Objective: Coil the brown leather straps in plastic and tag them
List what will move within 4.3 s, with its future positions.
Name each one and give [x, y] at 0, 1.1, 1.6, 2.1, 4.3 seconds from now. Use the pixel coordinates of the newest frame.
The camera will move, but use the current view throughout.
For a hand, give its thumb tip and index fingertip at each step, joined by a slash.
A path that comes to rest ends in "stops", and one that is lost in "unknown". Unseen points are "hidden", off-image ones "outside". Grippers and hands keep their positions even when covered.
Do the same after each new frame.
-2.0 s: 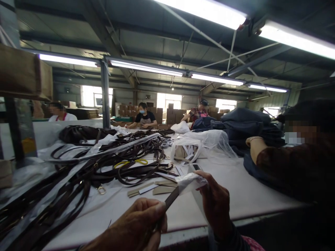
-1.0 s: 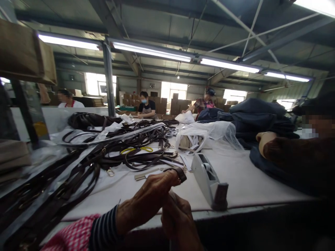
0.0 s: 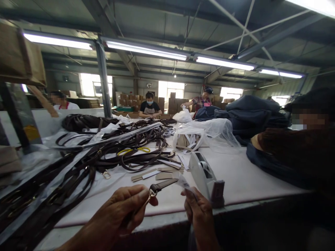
brown leather strap in clear plastic sleeve: [172, 182] [156, 188] [165, 206] [161, 221] [168, 217]
left hand: [152, 187]/[153, 203] [153, 172]/[158, 180] [167, 228]/[164, 222] [149, 227]/[141, 237] [165, 230]/[164, 233]
right hand: [186, 190]/[182, 199] [164, 200]/[161, 213] [163, 214]/[162, 232] [186, 226]/[188, 225] [193, 200]/[190, 191]

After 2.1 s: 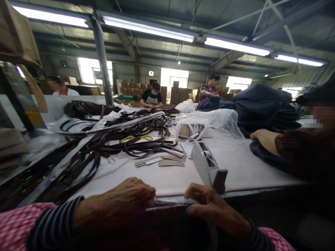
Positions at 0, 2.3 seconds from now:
brown leather strap in clear plastic sleeve: [165, 202] [171, 200]
left hand: [153, 207]/[146, 215] [169, 210]/[168, 213]
right hand: [189, 208]/[191, 207] [197, 186]/[193, 177]

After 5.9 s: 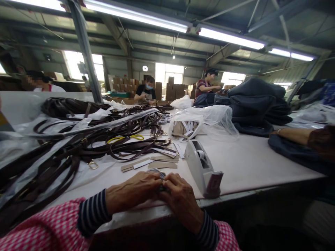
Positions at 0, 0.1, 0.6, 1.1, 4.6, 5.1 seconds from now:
brown leather strap in clear plastic sleeve: [161, 180] [161, 181] [158, 182] [119, 169] hidden hidden
left hand: [156, 188]/[161, 192] [155, 188]/[160, 190] [153, 192]/[154, 193] [126, 165]/[123, 173] unknown
right hand: [160, 193]/[161, 189] [159, 193]/[161, 191] [166, 152]/[165, 153] [161, 154]/[163, 152] [148, 189]/[154, 188] [156, 174]/[158, 168]

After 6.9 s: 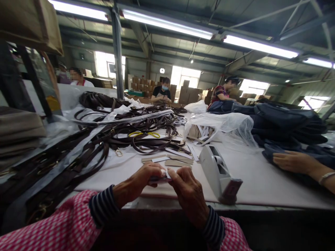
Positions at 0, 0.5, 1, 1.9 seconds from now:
brown leather strap in clear plastic sleeve: [161, 177] [174, 174] [175, 166] [178, 167]
white paper tag band: [164, 173] [173, 175] [176, 169] [180, 168]
left hand: [166, 173]/[168, 176] [173, 173]/[169, 178] [178, 171]/[172, 172] [180, 167]/[176, 171]
right hand: [173, 178]/[168, 169] [195, 179]/[192, 169] [234, 173]/[235, 180] [236, 201]/[240, 214]

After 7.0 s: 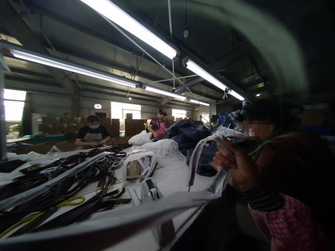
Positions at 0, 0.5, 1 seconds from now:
brown leather strap in clear plastic sleeve: [202, 195] [187, 201] [166, 248]
right hand: [219, 138]/[226, 152] [195, 194]/[199, 206] [210, 168]/[205, 158]

